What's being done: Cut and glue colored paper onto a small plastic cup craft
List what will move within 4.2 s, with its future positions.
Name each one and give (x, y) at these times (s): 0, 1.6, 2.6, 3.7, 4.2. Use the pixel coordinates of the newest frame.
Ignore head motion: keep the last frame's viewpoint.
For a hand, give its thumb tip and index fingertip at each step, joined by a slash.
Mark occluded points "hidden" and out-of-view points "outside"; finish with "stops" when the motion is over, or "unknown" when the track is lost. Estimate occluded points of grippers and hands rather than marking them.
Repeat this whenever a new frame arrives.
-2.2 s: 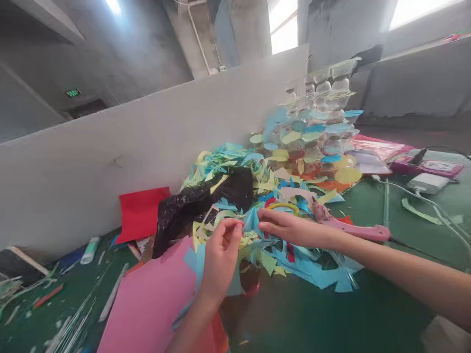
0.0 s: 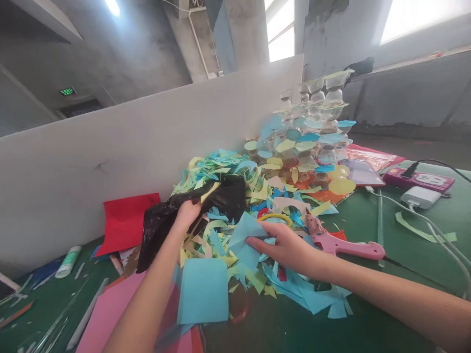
small clear plastic cup with purple rim: hidden (238, 215) (256, 221) (266, 228) (271, 229)
creased light blue paper square: (247, 238) (247, 268) stops
pink hot glue gun: (331, 242) (324, 241) hidden (356, 270) (370, 264)
left hand: (204, 201)/(205, 203) (243, 228)/(234, 201) (264, 236)/(254, 218) (275, 241)/(262, 224) (277, 244)/(271, 220)
right hand: (247, 240)/(248, 247) (341, 250)/(330, 234) unknown

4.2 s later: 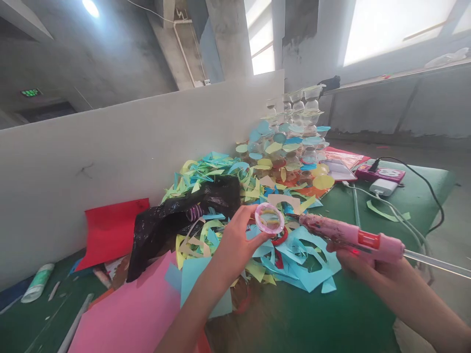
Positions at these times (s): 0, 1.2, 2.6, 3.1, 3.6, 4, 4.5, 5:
small clear plastic cup with purple rim: (269, 219) (272, 219) (290, 228) (293, 229) (286, 223) (286, 223) (285, 221) (235, 188)
pink hot glue gun: (352, 237) hidden (362, 238) (354, 239) (360, 247) (354, 247) (355, 247) (334, 209)
left hand: (276, 231)/(268, 211) (275, 230)/(266, 210) (287, 241)/(280, 219) (289, 241)/(281, 224) (281, 235)/(276, 218) (282, 234)/(276, 216) (280, 232)/(274, 216) (235, 198)/(228, 189)

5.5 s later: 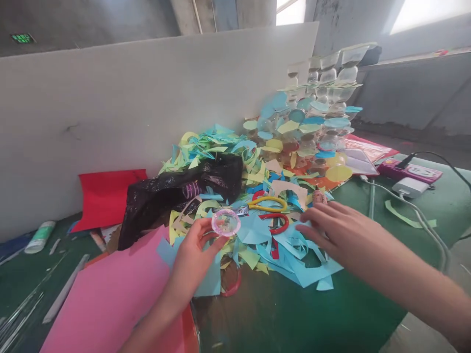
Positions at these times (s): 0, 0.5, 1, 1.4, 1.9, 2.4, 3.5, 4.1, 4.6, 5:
small clear plastic cup with purple rim: (226, 223) (225, 235) (247, 252) (242, 257) (237, 273) hidden hidden hidden hidden hidden
creased light blue paper square: (254, 228) (251, 234) (249, 201) (245, 226) (236, 247) (237, 259) (232, 261) (231, 267) (237, 286) (248, 287)
pink hot glue gun: (320, 201) (337, 220) stops
left hand: (226, 233)/(217, 223) (226, 245)/(218, 233) (244, 261)/(242, 249) (234, 262)/(239, 255) (207, 241)/(203, 264) (222, 256)/(204, 280) (225, 253)/(210, 278) (205, 240)/(200, 268) (241, 299)/(240, 264) (238, 286)/(243, 264)
right hand: (299, 230)/(305, 231) (266, 232)/(280, 243) (273, 195)/(282, 206) (263, 212)/(274, 226) (255, 228)/(271, 240) (252, 241)/(271, 253) (240, 319)/(224, 249) (246, 306)/(227, 227) (255, 241)/(238, 207) (254, 238)/(241, 212)

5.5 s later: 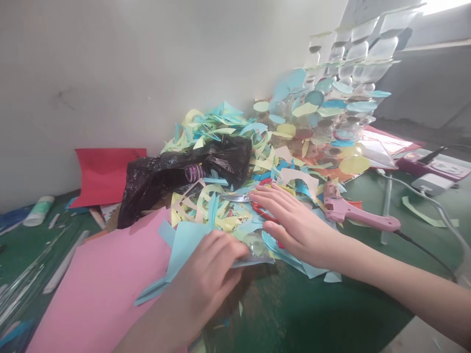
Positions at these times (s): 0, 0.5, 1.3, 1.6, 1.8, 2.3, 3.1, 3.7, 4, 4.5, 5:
small clear plastic cup with purple rim: (254, 248) (264, 280) (263, 280) (262, 281) (262, 280) (260, 285) (256, 281) (238, 255) (236, 257) (210, 236) (208, 231)
creased light blue paper square: (252, 261) (260, 290) (256, 290) (254, 292) (255, 290) (255, 295) (251, 292) (235, 261) (232, 264) (207, 242) (204, 235)
left hand: (238, 263)/(246, 265) (265, 341)/(255, 281) (200, 242)/(213, 244) (212, 247)/(223, 250) (220, 252)/(232, 255) (219, 245)/(230, 251) (217, 237)/(226, 238) (246, 274)/(227, 243) (250, 275)/(229, 245) (227, 245)/(205, 229) (218, 243)/(200, 227)
right hand: (262, 225)/(249, 201) (261, 255)/(253, 237) (259, 301)/(271, 277) (256, 300)/(274, 280) (257, 298)/(272, 279) (258, 299)/(265, 282) (261, 306)/(254, 273) (256, 271)/(241, 262) (257, 270)/(240, 262) (271, 214)/(262, 202) (271, 204)/(274, 202)

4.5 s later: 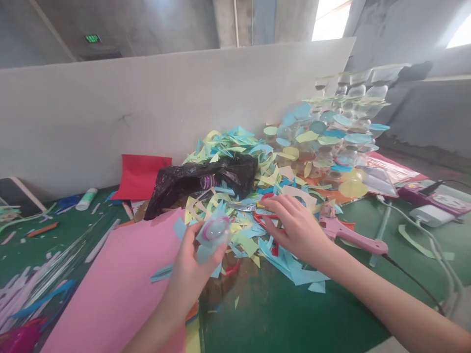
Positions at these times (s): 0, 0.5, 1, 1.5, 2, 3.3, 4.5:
small clear plastic cup with purple rim: (216, 230) (215, 227) (201, 221) (210, 224) (212, 224) (214, 226) (216, 230)
creased light blue paper square: (213, 234) (212, 229) (199, 221) (208, 223) (210, 223) (214, 225) (214, 232)
scissors with red and yellow handles: (259, 209) (259, 207) (259, 194) (262, 213) (261, 232) stops
left hand: (228, 239)/(213, 226) (221, 236)/(209, 224) (206, 226)/(195, 215) (207, 228)/(204, 219) (205, 231)/(205, 219) (208, 232)/(202, 214) (211, 236)/(206, 218)
right hand: (266, 221)/(260, 211) (271, 215)/(274, 214) (270, 207)/(270, 207) (260, 238)/(270, 229) (258, 252)/(270, 245) (257, 252)/(272, 246) (256, 252)/(271, 248)

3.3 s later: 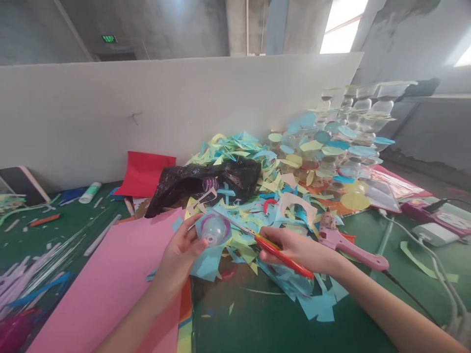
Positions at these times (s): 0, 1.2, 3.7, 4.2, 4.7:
small clear plastic cup with purple rim: (214, 228) (216, 232) (221, 222) (212, 234) (210, 229)
scissors with red and yellow handles: (262, 240) (262, 241) (267, 241) (261, 250) (262, 245)
right hand: (255, 258)/(270, 253) (254, 258)/(269, 255) (258, 258)/(273, 252) (255, 270)/(271, 263) (255, 263)/(271, 260)

